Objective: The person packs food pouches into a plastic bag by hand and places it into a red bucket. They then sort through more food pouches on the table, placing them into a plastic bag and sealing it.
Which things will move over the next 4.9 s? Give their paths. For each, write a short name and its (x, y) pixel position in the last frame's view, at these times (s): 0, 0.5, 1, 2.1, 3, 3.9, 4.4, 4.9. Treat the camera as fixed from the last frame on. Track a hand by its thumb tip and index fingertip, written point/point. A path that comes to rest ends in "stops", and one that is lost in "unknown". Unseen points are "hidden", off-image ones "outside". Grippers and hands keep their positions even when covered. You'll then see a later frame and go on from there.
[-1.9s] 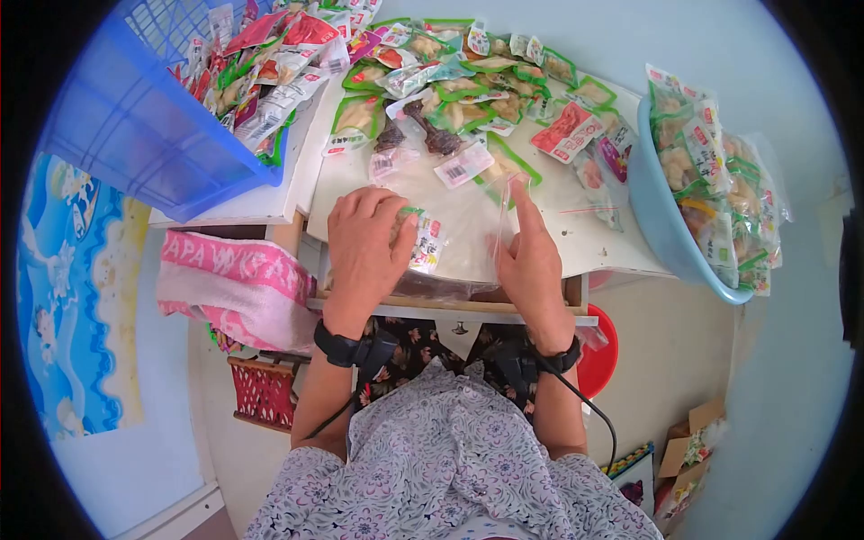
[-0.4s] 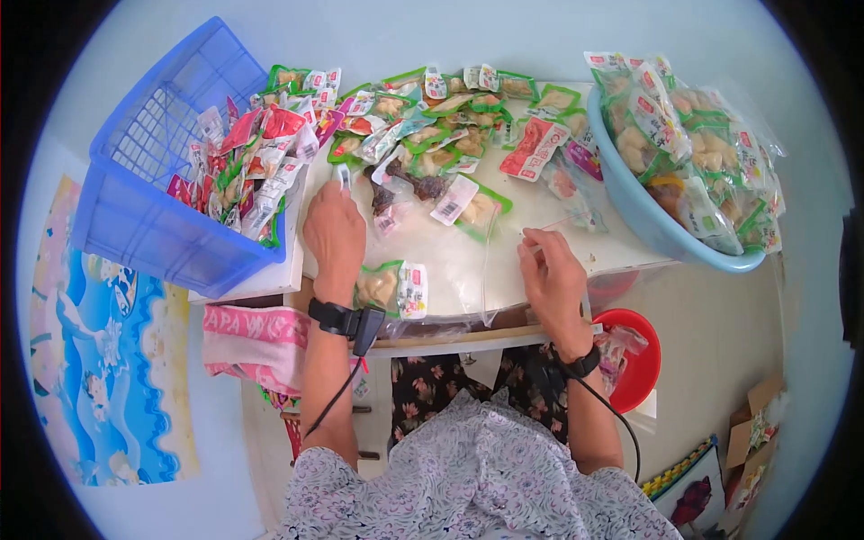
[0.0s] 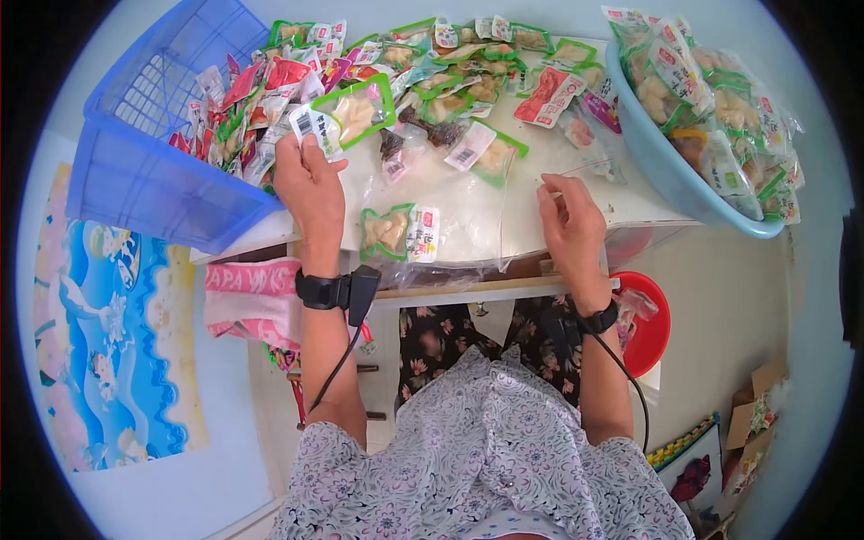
green-edged food pouch with white label: (343, 116) (420, 116) (503, 147) stops
green-edged food pouch with red dot: hidden hidden hidden (440, 96) (443, 109) (590, 231) (598, 239) (561, 253)
left hand: (311, 136)/(315, 135) (378, 132)/(387, 127) (390, 109)/(382, 100) (443, 106)/(429, 86) (380, 122)/(390, 120) (475, 252)/(461, 220) (494, 250)/(495, 246) (490, 261)/(494, 249)
right hand: (544, 196)/(548, 180) (546, 197)/(547, 181) (546, 198)/(547, 181) (545, 200)/(546, 186) (552, 201)/(554, 188) (615, 251)/(617, 228) (625, 246)/(620, 237) (587, 257)/(587, 253)

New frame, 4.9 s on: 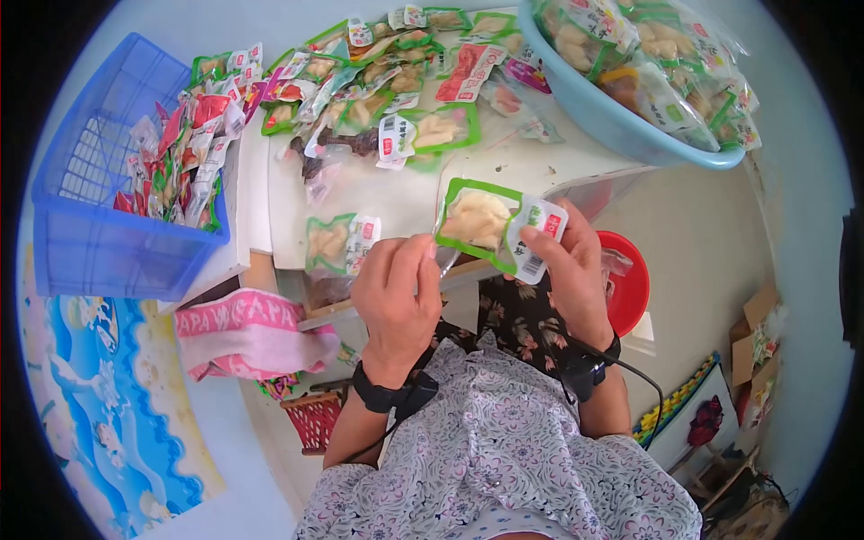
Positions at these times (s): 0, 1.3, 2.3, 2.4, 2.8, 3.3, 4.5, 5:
clear plastic zip bag: (378, 223) (396, 226) (393, 214) (394, 213) (403, 213) (404, 213) (404, 208) (399, 217)
small green-edged food pouch: (342, 244) (358, 251) (375, 243) (375, 243) (380, 241) (382, 244) (392, 237) (396, 245)
green-edged food pouch with red dot: (499, 227) (401, 205) (382, 191) (383, 191) (381, 191) (393, 196) stops
left hand: (427, 251)/(426, 238) (323, 245)/(271, 217) (344, 237)/(333, 188) (344, 238)/(340, 196) (343, 236)/(344, 201) (344, 236)/(350, 200) (352, 205)/(306, 168) (368, 207)/(313, 154)
right hand: (528, 226)/(528, 221) (415, 208)/(426, 196) (396, 195)/(405, 171) (397, 188)/(405, 165) (466, 158)/(470, 152) (420, 195)/(434, 149) (431, 170)/(432, 160) (425, 168)/(429, 160)

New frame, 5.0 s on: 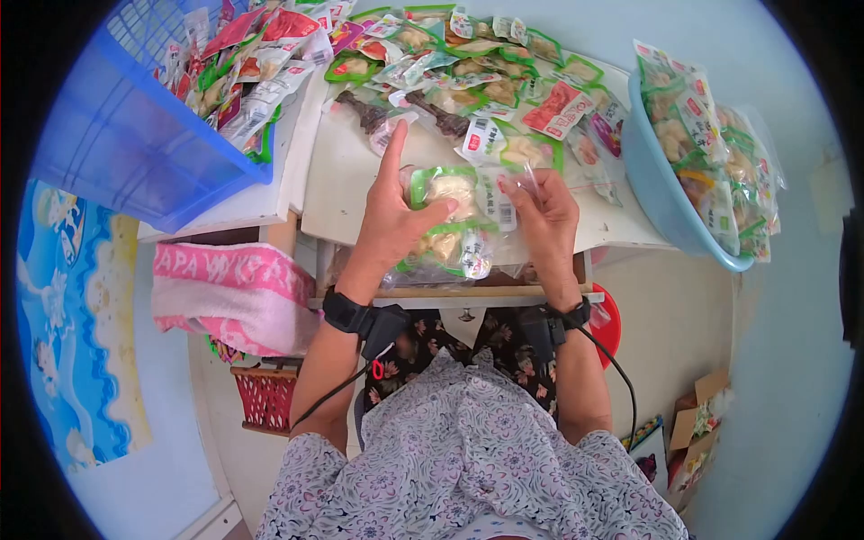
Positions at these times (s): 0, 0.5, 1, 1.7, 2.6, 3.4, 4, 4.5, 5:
clear plastic zip bag: (462, 223) (467, 214) (472, 211) (449, 219) (435, 215) stops
small green-edged food pouch: (451, 250) (435, 237) hidden hidden hidden hidden hidden (393, 232) (393, 232)
green-edged food pouch with white label: (513, 148) (513, 148) (513, 148) (511, 147) (564, 135) (558, 139) stops
green-edged food pouch with red dot: (462, 196) (446, 189) (447, 186) (419, 187) stops
green-edged pouch of pale strips: hidden hidden hidden hidden hidden (465, 51) (504, 60) (543, 266) (556, 270)
left hand: (450, 204)/(405, 125) (408, 175)/(394, 114) (461, 227)/(463, 199) (424, 233)/(424, 207) (418, 234)/(417, 207) (413, 234)/(412, 207) (423, 235)/(424, 207) (511, 296)/(500, 241) (526, 266)/(521, 235)
right hand: (510, 186)/(515, 180) (524, 183)/(525, 185) (528, 184)/(532, 185) (545, 163)/(548, 156) (537, 135)/(529, 123) (481, 57)/(467, 43) (553, 21)/(541, 25) (586, 220)/(572, 221) (605, 309)/(596, 268)

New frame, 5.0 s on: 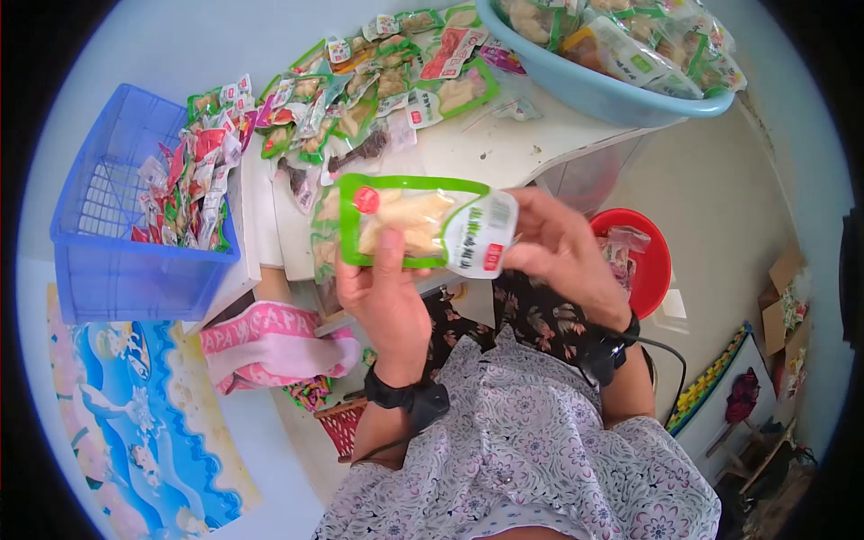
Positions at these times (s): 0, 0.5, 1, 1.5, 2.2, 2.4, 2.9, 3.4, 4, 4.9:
clear plastic zip bag: (337, 229) (337, 229) (364, 217) (363, 223) (372, 226) (366, 226) (357, 229) (359, 227) (375, 216) (375, 216)
small green-edged food pouch: (331, 256) (331, 256) (331, 256) (331, 256) (340, 258) (329, 264) (314, 272) hidden hidden hidden
green-edged food pouch with red dot: (332, 205) (332, 205) (332, 205) (332, 205) (365, 199) (362, 199) (358, 202) (359, 199) stops
green-edged pouch of pale strips: (425, 225) (544, 179) (517, 192) (473, 200) (416, 212) (409, 222) (395, 237) (372, 244) (363, 243) (363, 243)
left hand: (385, 238)/(375, 214) (433, 226)/(400, 198) (399, 224)/(407, 217) (399, 225)/(400, 219) (427, 215)/(419, 201) (427, 219)/(418, 203) (398, 229)/(391, 217) (394, 201)/(391, 191) (360, 178)/(353, 167) (376, 123)/(350, 108)
right hand: (507, 239)/(492, 199) (569, 189)/(561, 181) (546, 196)/(538, 192) (489, 207)/(492, 197) (437, 213)/(432, 215) (422, 220)/(412, 218) (418, 230)/(414, 231) (402, 236)/(393, 222) (452, 168)/(443, 162) (469, 184)/(456, 171)

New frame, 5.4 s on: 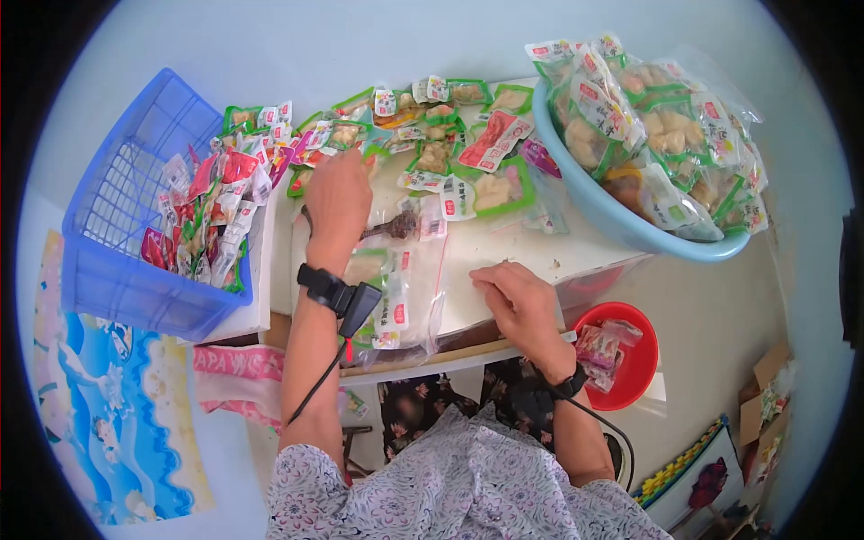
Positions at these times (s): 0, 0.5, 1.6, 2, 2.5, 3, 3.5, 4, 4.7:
clear plastic zip bag: (391, 294) (391, 294) (373, 303) (370, 309) (371, 313) (397, 312) (411, 306) (399, 293) (398, 293)
small green-edged food pouch: hidden hidden hidden hidden hidden (350, 357) (374, 349) (387, 332) (387, 334)
green-edged pouch of pale strips: (375, 309) (375, 309) (375, 309) (369, 309) (369, 308) (379, 319) (397, 314) (387, 303) (385, 308)
green-edged pouch of pale chunks: (367, 169) (476, 266) (485, 310) (443, 305) (442, 317) (386, 288) (388, 283) (373, 273) (380, 273)
left hand: (363, 168)/(357, 164) (398, 272)/(415, 258) (416, 329)/(415, 324) (419, 348)/(419, 340) (411, 352)/(415, 336) (448, 367)/(455, 347) (398, 356)/(349, 299) (408, 351)/(388, 305) (332, 250)/(324, 226)
right hand: (487, 289)/(481, 278) (562, 242)/(501, 255) (525, 312)/(510, 302) (484, 301)/(472, 297) (486, 298)/(477, 297) (410, 283)/(415, 270) (443, 283)/(449, 254) (429, 277)/(412, 252) (488, 279)/(480, 269)

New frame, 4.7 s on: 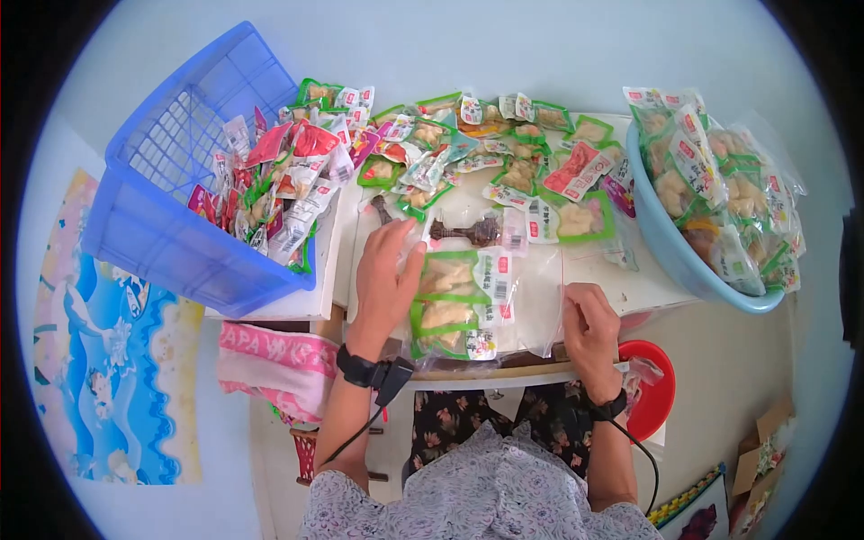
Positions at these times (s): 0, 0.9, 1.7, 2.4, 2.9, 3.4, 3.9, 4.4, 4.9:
green-edged food pouch with white label: (568, 220) (568, 220) (568, 220) (568, 220) (568, 220) (568, 220) (565, 221) (559, 234) (536, 239)
left hand: (418, 248)/(412, 222) (412, 193)/(430, 177) (636, 253)/(641, 244) unknown
right hand: (569, 303)/(566, 292) (569, 405)/(564, 395) (394, 468)/(357, 446) unknown

